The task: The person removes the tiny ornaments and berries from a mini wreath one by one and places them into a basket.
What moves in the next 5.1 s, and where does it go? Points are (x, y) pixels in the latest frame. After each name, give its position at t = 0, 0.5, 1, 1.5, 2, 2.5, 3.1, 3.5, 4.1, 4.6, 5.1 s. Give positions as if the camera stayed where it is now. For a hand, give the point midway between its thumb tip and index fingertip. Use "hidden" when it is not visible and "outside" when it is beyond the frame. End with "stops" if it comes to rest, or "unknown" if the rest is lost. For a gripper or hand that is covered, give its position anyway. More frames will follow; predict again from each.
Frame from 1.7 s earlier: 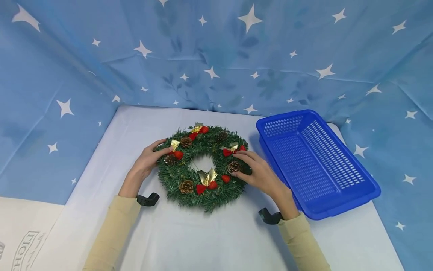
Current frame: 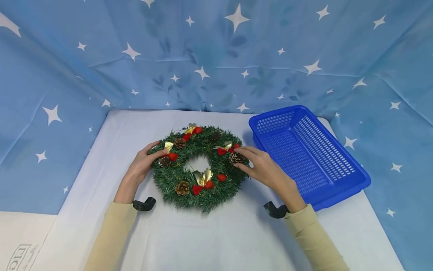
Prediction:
brown pine cone: (237, 159) (247, 150) (262, 138) (267, 132) (268, 131) (267, 133) (265, 134) (265, 135) stops
right hand: (239, 159) (249, 151) (264, 139) (268, 133) (269, 132) (268, 133) (266, 135) (264, 136) (265, 136) (264, 135) (265, 128)

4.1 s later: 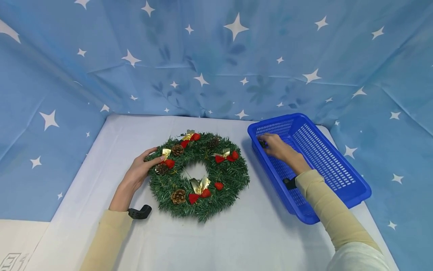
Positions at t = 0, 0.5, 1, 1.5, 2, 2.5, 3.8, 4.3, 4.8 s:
dark brown pine cone: (213, 143) (213, 143) (213, 143) (213, 143) (213, 143) (213, 143) (215, 142) (217, 140) (221, 136)
right hand: (264, 143) (263, 142) (264, 135) (256, 132) (241, 133) (229, 137) (215, 143) (217, 141) (222, 138)

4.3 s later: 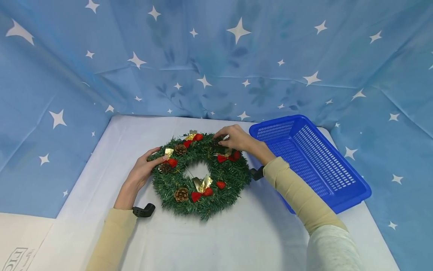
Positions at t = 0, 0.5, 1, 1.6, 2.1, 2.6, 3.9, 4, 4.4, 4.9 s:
dark brown pine cone: (219, 140) (223, 137) (229, 135) (235, 134) (243, 132) (254, 131) (269, 132) (270, 132) (272, 134) (273, 139)
right hand: (220, 141) (224, 138) (230, 135) (237, 132) (246, 130) (258, 128) (274, 129) (274, 129) (277, 131) (276, 136)

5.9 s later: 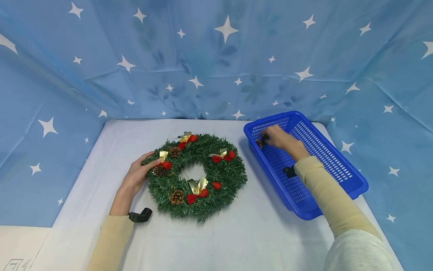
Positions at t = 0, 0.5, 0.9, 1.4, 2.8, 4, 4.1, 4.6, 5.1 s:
right hand: (267, 138) (267, 136) (266, 134) (262, 131) (232, 146) (207, 168) (205, 170) (196, 178) (189, 187)

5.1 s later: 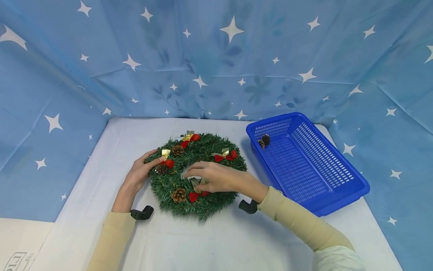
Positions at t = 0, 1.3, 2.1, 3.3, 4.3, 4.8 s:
golden brown pine cone: (179, 195) (178, 195) (178, 197) (180, 192) (191, 184) (197, 180)
right hand: (192, 185) (181, 198) (179, 199) (179, 196) (191, 188) (196, 185)

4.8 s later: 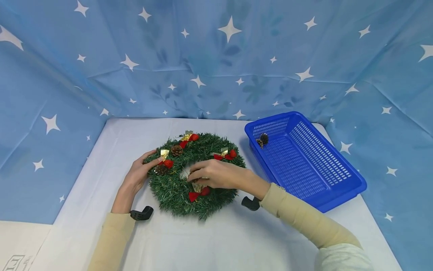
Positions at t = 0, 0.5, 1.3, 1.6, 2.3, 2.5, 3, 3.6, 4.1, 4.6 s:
golden brown pine cone: (197, 180) (204, 177) (220, 170) (225, 166) (239, 158) (243, 155) (253, 148) (262, 141) (267, 140) (269, 139)
right hand: (195, 184) (203, 180) (219, 174) (223, 171) (239, 161) (241, 158) (252, 150) (263, 143) (267, 142) (270, 142)

